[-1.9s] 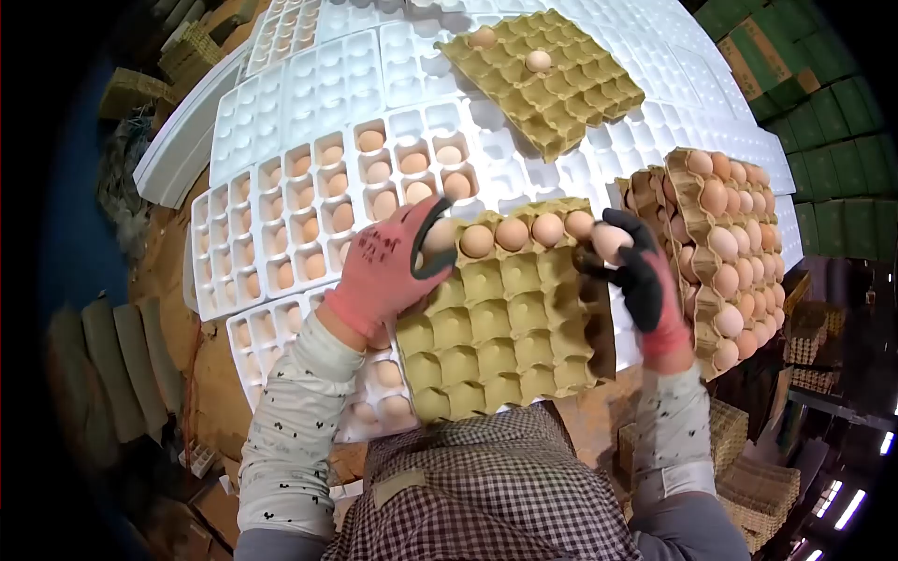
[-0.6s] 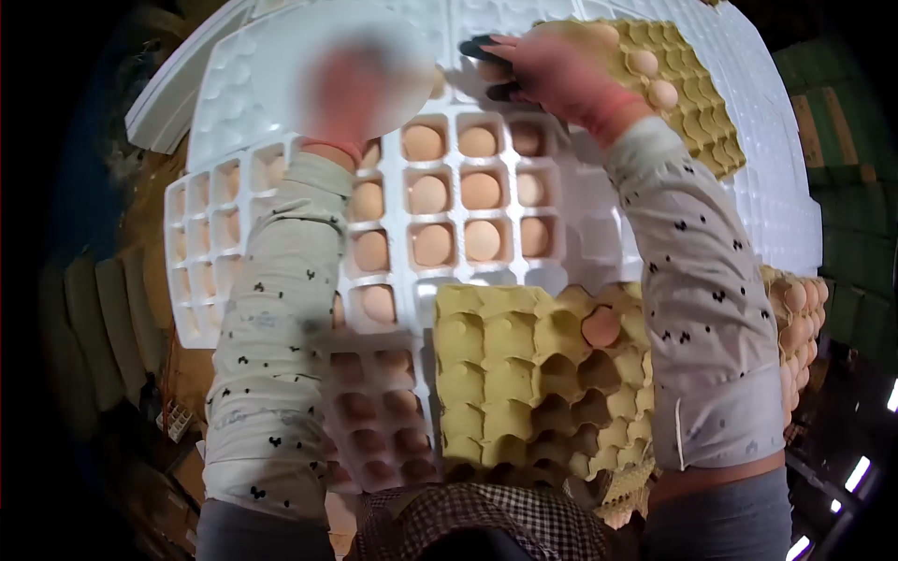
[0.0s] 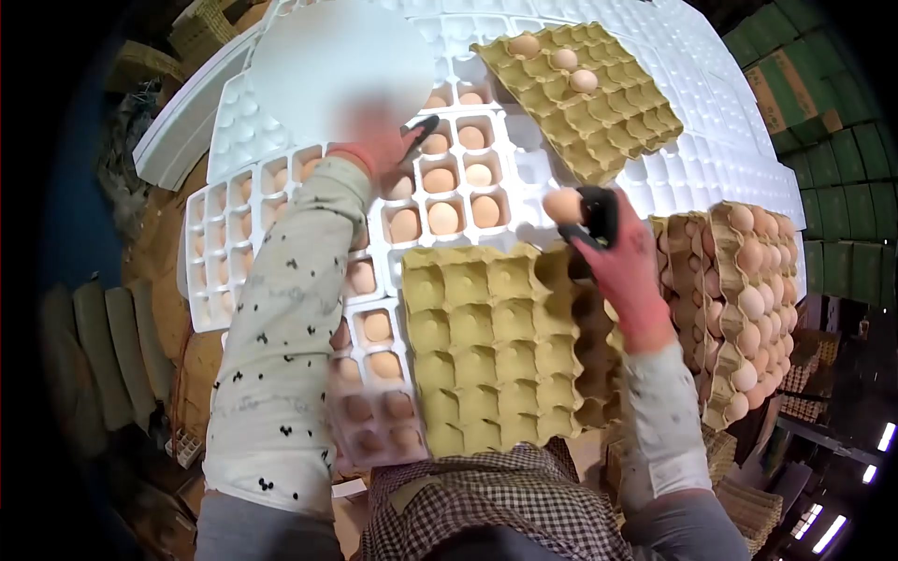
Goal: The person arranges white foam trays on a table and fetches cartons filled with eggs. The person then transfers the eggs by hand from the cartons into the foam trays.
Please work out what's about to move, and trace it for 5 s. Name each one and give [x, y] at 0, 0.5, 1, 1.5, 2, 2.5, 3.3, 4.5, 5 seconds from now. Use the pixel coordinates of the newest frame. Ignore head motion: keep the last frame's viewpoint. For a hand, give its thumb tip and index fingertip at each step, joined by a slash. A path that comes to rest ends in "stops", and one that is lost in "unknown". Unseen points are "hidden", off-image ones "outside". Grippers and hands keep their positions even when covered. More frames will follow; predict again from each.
yellow pulp egg carton: [508, 348] [517, 342] [837, 274] [783, 275] stops
brown egg: [564, 206] [537, 207] stops
handful of brown eggs: hidden hidden [733, 404] [742, 413] [766, 386] [694, 383] [246, 147] hidden hidden
handful of brown eggs: hidden hidden [783, 366] [785, 367] [784, 381] [787, 379] [321, 115] hidden hidden
handful of brown eggs: hidden hidden hidden hidden hidden hidden hidden [773, 353] [791, 343]
handful of brown eggs: hidden hidden hidden hidden hidden hidden hidden [823, 365] [800, 351]
left hand: [416, 133]/[397, 96] [422, 431]/[396, 401] [578, 482]/[600, 444] [748, 428]/[760, 401] [768, 408]/[790, 376] [720, 403]/[701, 359] [234, 138]/[222, 125] [768, 372]/[779, 329] [780, 365]/[795, 347]
right hand: [566, 242]/[580, 206] [630, 415]/[652, 354] [831, 369]/[836, 352] [788, 383]/[798, 362] [777, 403]/[792, 374] [796, 390]/[784, 354] [310, 110]/[296, 89] [814, 375]/[819, 349] [791, 366]/[802, 345]

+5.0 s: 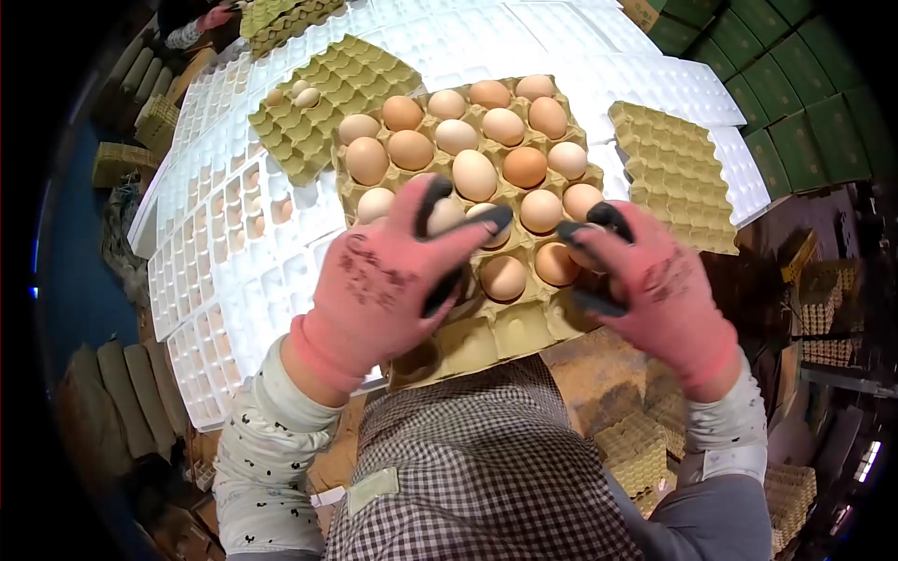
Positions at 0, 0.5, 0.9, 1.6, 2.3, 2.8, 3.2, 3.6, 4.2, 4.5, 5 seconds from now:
handful of brown eggs: [456, 231] [271, 301] [164, 237] hidden hidden hidden hidden hidden hidden hidden hidden
handful of brown eggs: [596, 250] [439, 191] [188, 224] [169, 187] hidden hidden hidden hidden hidden hidden hidden
handful of brown eggs: hidden hidden hidden hidden hidden [335, 173] [414, 158] [458, 159] [196, 209] [198, 152] hidden
handful of brown eggs: hidden hidden hidden hidden hidden [480, 226] [588, 203] [548, 197] [243, 191] [212, 159] [218, 143]
left hand: [461, 279]/[469, 236] [266, 327]/[283, 268] [165, 241]/[159, 234] [164, 191]/[159, 188] [184, 160]/[169, 135] [334, 178]/[349, 147] [410, 185]/[420, 134] [467, 195]/[457, 141] [194, 209]/[198, 200] [202, 158]/[196, 150] [201, 155]/[197, 147]
right hand: [593, 285]/[585, 235] [412, 231]/[437, 199] [175, 214]/[199, 210] [169, 188]/[159, 182] [252, 152]/[256, 104] [515, 254]/[495, 205] [603, 236]/[597, 173] [567, 240]/[547, 179] [219, 199]/[265, 148] [214, 161]/[216, 145] [223, 137]/[215, 125]

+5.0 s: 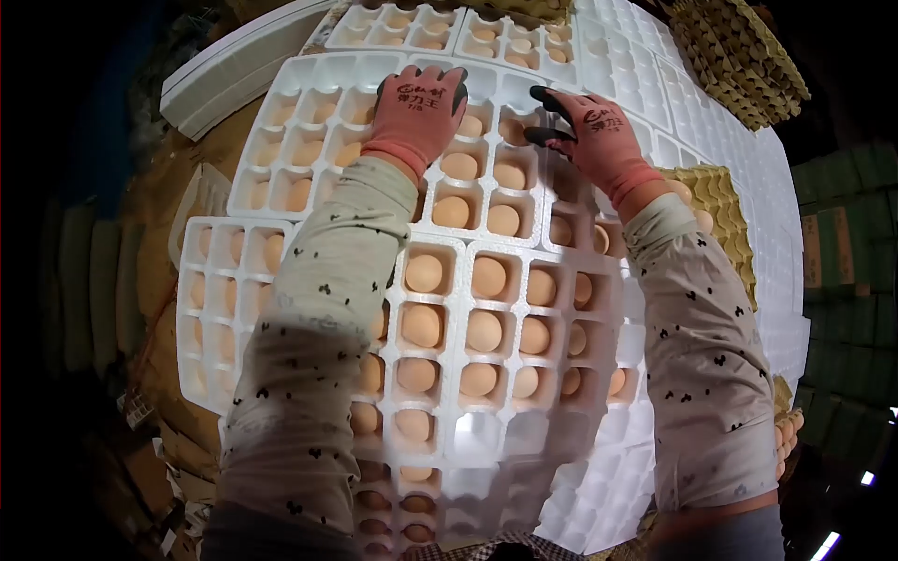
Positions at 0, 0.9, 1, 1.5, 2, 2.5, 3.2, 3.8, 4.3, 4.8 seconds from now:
handful of brown eggs: hidden [776, 481] [795, 479] [791, 455] [682, 492] [569, 441] hidden hidden hidden hidden
handful of brown eggs: hidden [784, 479] [804, 484] [805, 467] [808, 463] [636, 434] hidden hidden hidden hidden
handful of brown eggs: hidden hidden hidden hidden hidden hidden [777, 440] [784, 431] [801, 434] [474, 449]
handful of brown eggs: hidden hidden hidden hidden hidden hidden [778, 451] [799, 438] [809, 413] [732, 547]
left hand: [455, 102]/[453, 76] [765, 493]/[790, 465] [789, 492]/[802, 463] [781, 465]/[793, 452] [685, 496]/[698, 473] [565, 441]/[576, 421] [694, 474]/[706, 457] [782, 441]/[801, 416] [785, 462]/[807, 434] [489, 475]/[476, 451]
right hand: [550, 136]/[545, 96] [781, 489]/[795, 475] [795, 492]/[806, 473] [798, 470]/[811, 450] [798, 479]/[819, 457] [637, 452]/[665, 417] [783, 473]/[794, 461] [801, 460]/[814, 435] [808, 436]/[825, 417] outside/[761, 532]

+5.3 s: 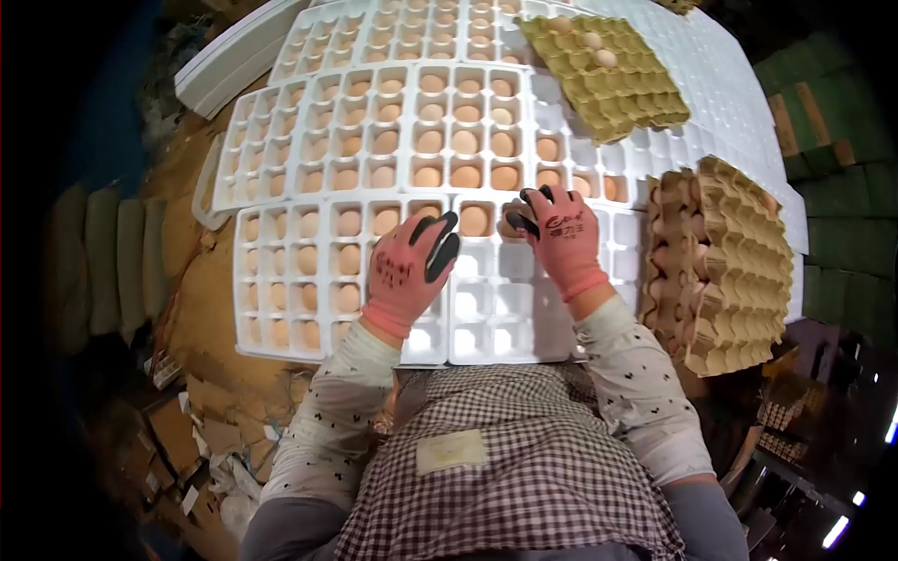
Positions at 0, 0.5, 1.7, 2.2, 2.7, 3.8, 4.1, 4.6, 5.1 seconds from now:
yellow pulp egg carton: [737, 266] [737, 266] [770, 280] [783, 281] stops
handful of brown eggs: [514, 220] [533, 224] hidden hidden hidden hidden hidden hidden hidden
handful of brown eggs: hidden hidden [687, 334] [702, 335] [724, 317] [441, 283] hidden hidden hidden
handful of brown eggs: hidden hidden hidden [773, 334] [778, 338] [540, 315] [578, 318] hidden hidden
handful of brown eggs: hidden hidden hidden hidden hidden hidden hidden [735, 299] [756, 295]
handful of brown eggs: hidden hidden hidden hidden hidden hidden hidden [795, 326] [771, 315]
left hand: [445, 257]/[442, 222] [442, 259]/[446, 227] [483, 264]/[488, 228] [710, 352]/[715, 317] [725, 350]/[743, 326] [459, 294]/[452, 258] [497, 258]/[506, 229] [733, 309]/[737, 274] [750, 317]/[763, 299]
right hand: [521, 231]/[527, 205] [769, 200]/[775, 194] [771, 364]/[787, 337] [764, 349]/[773, 325] [758, 346]/[770, 322] [541, 291]/[550, 258] [645, 304]/[658, 285] [789, 327]/[789, 305] [763, 327]/[775, 301]

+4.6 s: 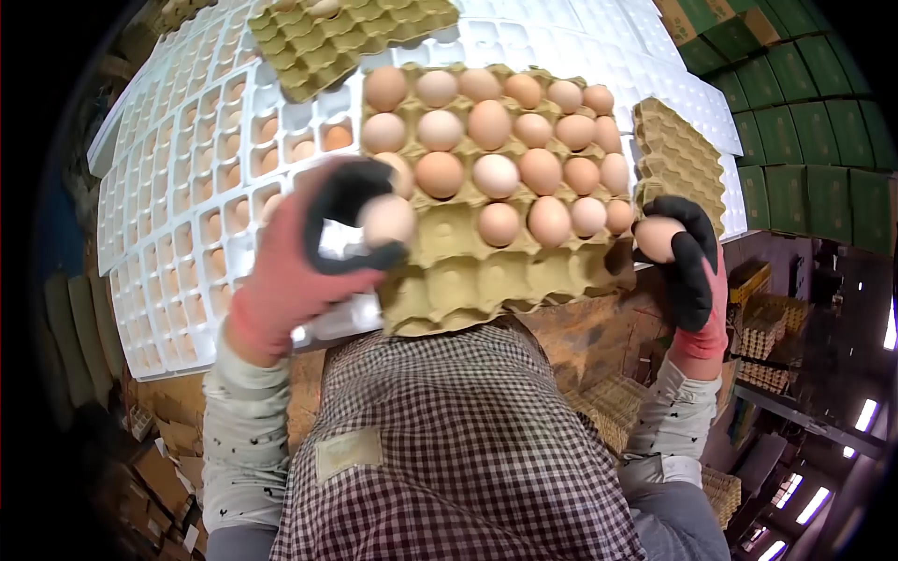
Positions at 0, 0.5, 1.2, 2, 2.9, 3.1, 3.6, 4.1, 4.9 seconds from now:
handful of brown eggs: [387, 220] [521, 197] [229, 267] hidden hidden hidden hidden hidden hidden
handful of brown eggs: [658, 238] [633, 229] [571, 214] [240, 332] hidden hidden hidden hidden hidden
handful of brown eggs: hidden hidden hidden hidden [486, 166] [546, 157] [291, 258] [285, 240] [279, 214]
handful of brown eggs: hidden hidden hidden hidden [628, 168] [638, 176] [581, 172] [459, 201] [290, 262]
left hand: [385, 239]/[382, 175] [529, 240]/[547, 202] [240, 283]/[214, 254] [210, 327]/[185, 297] [487, 196]/[500, 136] [528, 187]/[532, 145] [316, 289]/[297, 239] [363, 223]/[364, 179] [264, 215]/[258, 182]
right hand: [647, 242]/[646, 201] [630, 252]/[638, 204] [580, 254]/[594, 188] [299, 352]/[281, 306] [630, 197]/[637, 152] [626, 198]/[631, 149] [605, 201]/[596, 150] [347, 335]/[345, 318] [309, 174]/[310, 136]

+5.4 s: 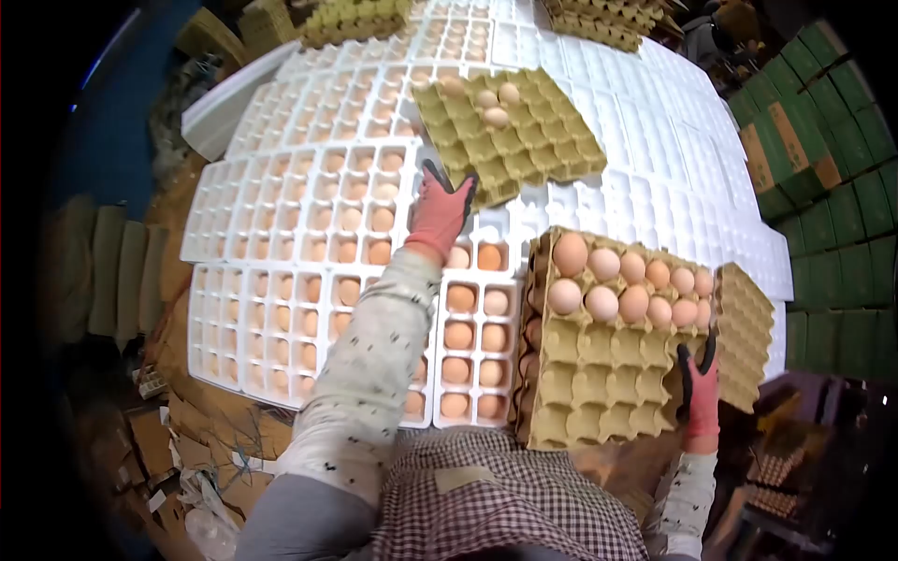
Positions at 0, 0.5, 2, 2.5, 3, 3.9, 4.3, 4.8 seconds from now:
pulp carton with a few eggs: [508, 133] [393, 133] [308, 213] stops
handful of brown eggs: hidden hidden [654, 285] [499, 188] [508, 189] [531, 194] hidden hidden
handful of brown eggs: hidden hidden [684, 314] [619, 220] [561, 201] stops
handful of brown eggs: hidden hidden hidden [586, 261] [586, 261] [527, 175] [505, 148] [463, 167]
handful of brown eggs: hidden hidden hidden hidden [666, 262] [689, 279] [670, 216] [586, 172]
left hand: [473, 182]/[437, 161] [338, 199]/[334, 187] [628, 321]/[644, 282] [491, 208]/[480, 175] [529, 218]/[532, 185] [657, 288]/[653, 262] [524, 169]/[508, 141] [444, 147]/[441, 133]
right hand: [687, 356]/[709, 330] [682, 361]/[706, 329] [684, 337]/[698, 297] [632, 223]/[626, 200] [607, 230]/[603, 201] [702, 300]/[709, 267] [667, 226]/[667, 195] [606, 174]/[601, 151]

